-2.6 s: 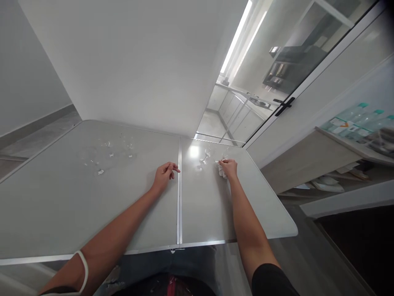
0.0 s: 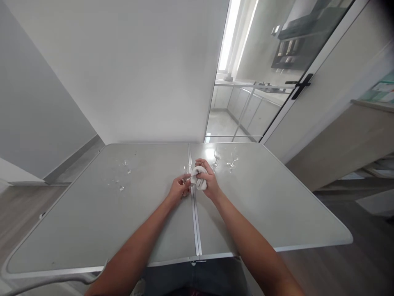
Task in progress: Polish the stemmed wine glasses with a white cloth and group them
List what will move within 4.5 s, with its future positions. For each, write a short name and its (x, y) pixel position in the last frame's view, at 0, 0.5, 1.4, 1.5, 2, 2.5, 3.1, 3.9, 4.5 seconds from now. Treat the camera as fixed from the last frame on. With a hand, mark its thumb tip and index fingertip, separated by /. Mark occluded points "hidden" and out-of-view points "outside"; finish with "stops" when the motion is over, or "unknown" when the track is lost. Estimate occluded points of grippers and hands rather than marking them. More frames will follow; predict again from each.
white cloth: (199, 177) (190, 174) (201, 165) (200, 167) (191, 188) (197, 172) (201, 171) (197, 177) (200, 176)
clear stemmed wine glass: (187, 175) (174, 173) (186, 172) (183, 175) (178, 172) (174, 172) (189, 177) (192, 177) (194, 177)
left hand: (192, 180)/(193, 178) (182, 173)/(182, 173) (191, 180)/(190, 175) (189, 178)/(185, 173) (187, 177)/(186, 177) (182, 173)/(184, 171) (194, 184)/(192, 179) (192, 184)/(189, 176) (193, 184)/(190, 176)
right hand: (198, 176)/(197, 162) (194, 177)/(192, 166) (203, 169)/(203, 163) (201, 172)/(200, 164) (194, 180)/(195, 166) (200, 168)/(202, 172) (205, 168)/(212, 173) (197, 176)/(192, 168) (206, 165)/(197, 165)

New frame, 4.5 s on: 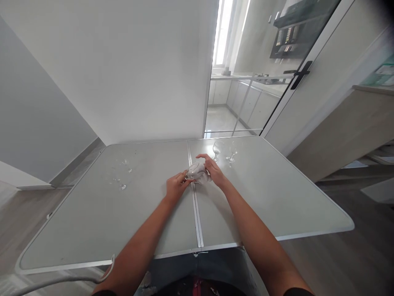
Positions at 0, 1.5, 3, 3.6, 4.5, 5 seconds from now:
left hand: (193, 179)/(190, 172) (192, 179)/(188, 178) (193, 180)/(189, 180) (194, 180)/(190, 182) (191, 177)/(193, 176) (194, 180)/(190, 184)
right hand: (204, 160)/(195, 160) (196, 165)/(190, 161) (199, 163)/(193, 160) (197, 166)/(191, 165) (205, 159)/(198, 162) (196, 176)/(192, 181)

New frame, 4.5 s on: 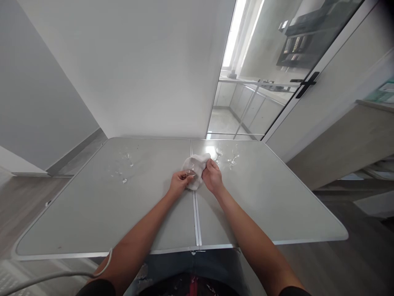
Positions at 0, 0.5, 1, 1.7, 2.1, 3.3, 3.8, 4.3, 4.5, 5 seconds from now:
white cloth: (195, 170) (194, 169) (206, 184) (190, 170) (198, 179) (188, 172) (191, 184) (188, 185) (197, 186) (196, 181)
clear stemmed wine glass: (193, 172) (194, 173) (197, 177) (191, 173) (194, 176) (187, 171) stops
left hand: (194, 176)/(195, 175) (196, 179)/(191, 183) (200, 184)/(190, 187) (189, 175)/(185, 182) (192, 177)/(188, 187) (182, 168)/(189, 163) (183, 167)/(186, 162) (180, 168)/(183, 161) stops
right hand: (209, 159)/(202, 161) (199, 175)/(194, 179) (196, 170)/(196, 174) (193, 174)/(184, 168) (194, 183)/(191, 170) (187, 174)/(185, 167) (185, 180)/(186, 182) (184, 178)/(186, 183) (187, 179)/(189, 186) (188, 176)/(189, 182)

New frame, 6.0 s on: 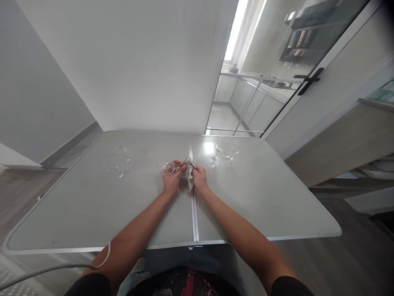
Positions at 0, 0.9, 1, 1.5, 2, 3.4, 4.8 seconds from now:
white cloth: (190, 174) (192, 170) (193, 170) (187, 176) (181, 173) (256, 167) hidden
clear stemmed wine glass: (174, 169) (175, 167) (175, 167) (169, 166) (168, 163) (258, 155) (243, 159)
left hand: (186, 166)/(179, 163) (186, 166)/(181, 163) (186, 166)/(181, 163) (182, 163)/(177, 161) (179, 164)/(175, 164) (188, 168)/(189, 173) (113, 155)/(83, 165)
right hand: (189, 164)/(186, 164) (193, 160)/(189, 162) (192, 161)/(189, 163) (187, 165)/(185, 170) (184, 174)/(175, 171) (252, 156)/(252, 159) unknown

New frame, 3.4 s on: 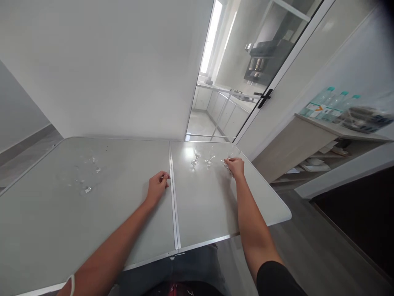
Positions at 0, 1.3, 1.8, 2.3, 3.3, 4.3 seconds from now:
white cloth: (230, 170) hidden (215, 189) (179, 175) (182, 183) (182, 186)
clear stemmed wine glass: (230, 160) (221, 161) stops
clear stemmed wine glass: (81, 181) (81, 181) (110, 166) (176, 174) (181, 182) (182, 185)
left hand: (168, 175)/(169, 180) (78, 167)/(32, 181) (117, 166)/(97, 160) (169, 185)/(170, 173) (175, 190)/(178, 179) (179, 193)/(179, 188)

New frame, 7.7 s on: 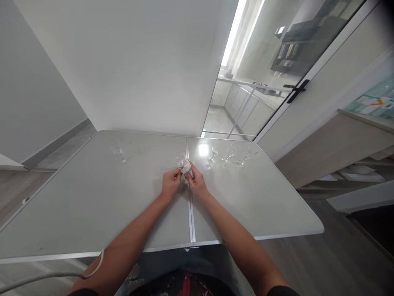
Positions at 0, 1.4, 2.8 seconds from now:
white cloth: (186, 170) (184, 174) (188, 182)
left hand: (182, 170)/(183, 179) (178, 167)/(176, 158) (178, 165)/(180, 160)
right hand: (185, 172)/(186, 162) (181, 178)/(183, 176) (184, 175)/(181, 176)

